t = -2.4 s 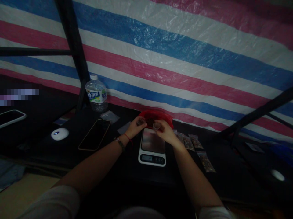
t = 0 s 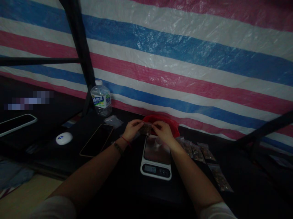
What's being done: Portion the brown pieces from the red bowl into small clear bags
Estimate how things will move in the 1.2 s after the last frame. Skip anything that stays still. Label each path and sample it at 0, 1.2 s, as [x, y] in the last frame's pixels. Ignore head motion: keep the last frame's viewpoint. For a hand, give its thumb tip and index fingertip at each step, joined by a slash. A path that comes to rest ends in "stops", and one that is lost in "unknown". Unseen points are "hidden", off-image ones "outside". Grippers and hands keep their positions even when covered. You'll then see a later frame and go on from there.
left hand: [144, 123]/[143, 123] [148, 128]/[148, 129]

